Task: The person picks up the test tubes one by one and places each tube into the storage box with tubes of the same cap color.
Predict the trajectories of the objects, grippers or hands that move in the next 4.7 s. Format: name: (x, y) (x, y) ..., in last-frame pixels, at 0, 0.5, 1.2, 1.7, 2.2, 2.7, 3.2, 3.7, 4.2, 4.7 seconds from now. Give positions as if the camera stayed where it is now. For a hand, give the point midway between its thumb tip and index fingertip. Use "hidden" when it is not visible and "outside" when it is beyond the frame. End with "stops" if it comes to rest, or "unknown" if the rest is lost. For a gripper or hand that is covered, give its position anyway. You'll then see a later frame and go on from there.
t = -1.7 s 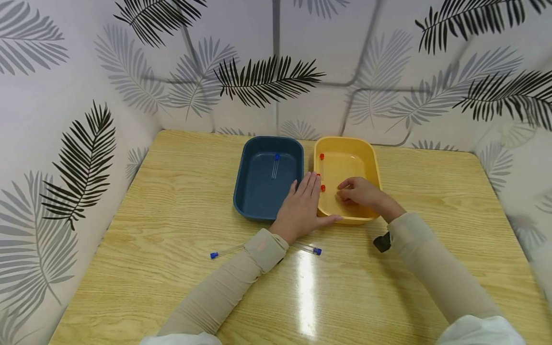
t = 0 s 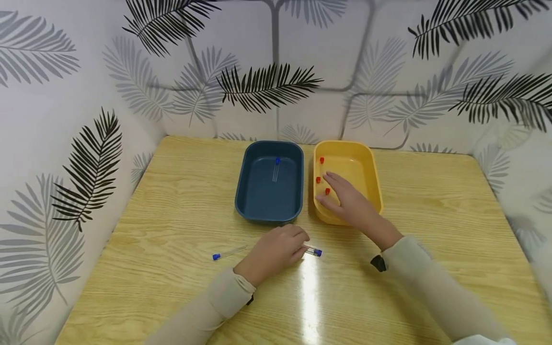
clear test tube with blue cap: (310, 250) (309, 252) (306, 256) (302, 258) (294, 245) (271, 206) (260, 178) (270, 179) (280, 194) (281, 194)
left hand: (306, 239) (304, 246) (301, 249) (298, 253) (292, 243) (274, 210) (266, 178) (274, 178) (283, 192) (284, 193)
right hand: (317, 187) (297, 197) stops

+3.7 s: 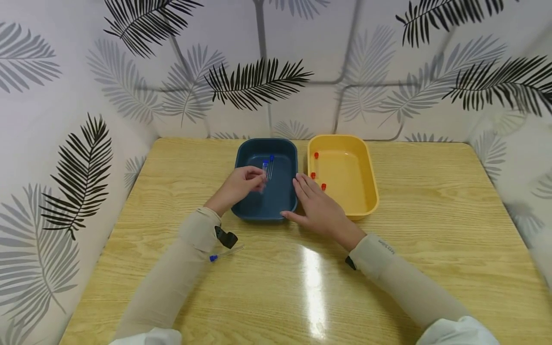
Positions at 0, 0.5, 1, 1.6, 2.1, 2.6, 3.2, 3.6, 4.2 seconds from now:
clear test tube with blue cap: (263, 177) (274, 192) (275, 192) (275, 192) (288, 196) stops
left hand: (268, 176) (278, 190) (278, 190) (279, 191) (280, 191) (280, 191) (279, 188) (270, 179) (241, 223)

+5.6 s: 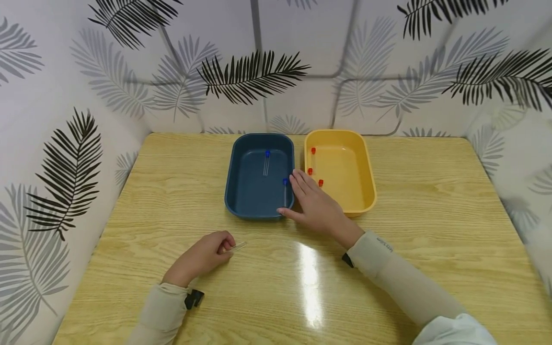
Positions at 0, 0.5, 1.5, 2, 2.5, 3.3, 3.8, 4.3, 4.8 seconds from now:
clear test tube with blue cap: (232, 248) (237, 249) (241, 196) (243, 165) (257, 167) (266, 181) (267, 189) stops
left hand: (238, 244) (241, 242) (248, 197) (250, 170) (263, 167) (271, 177) (272, 185) stops

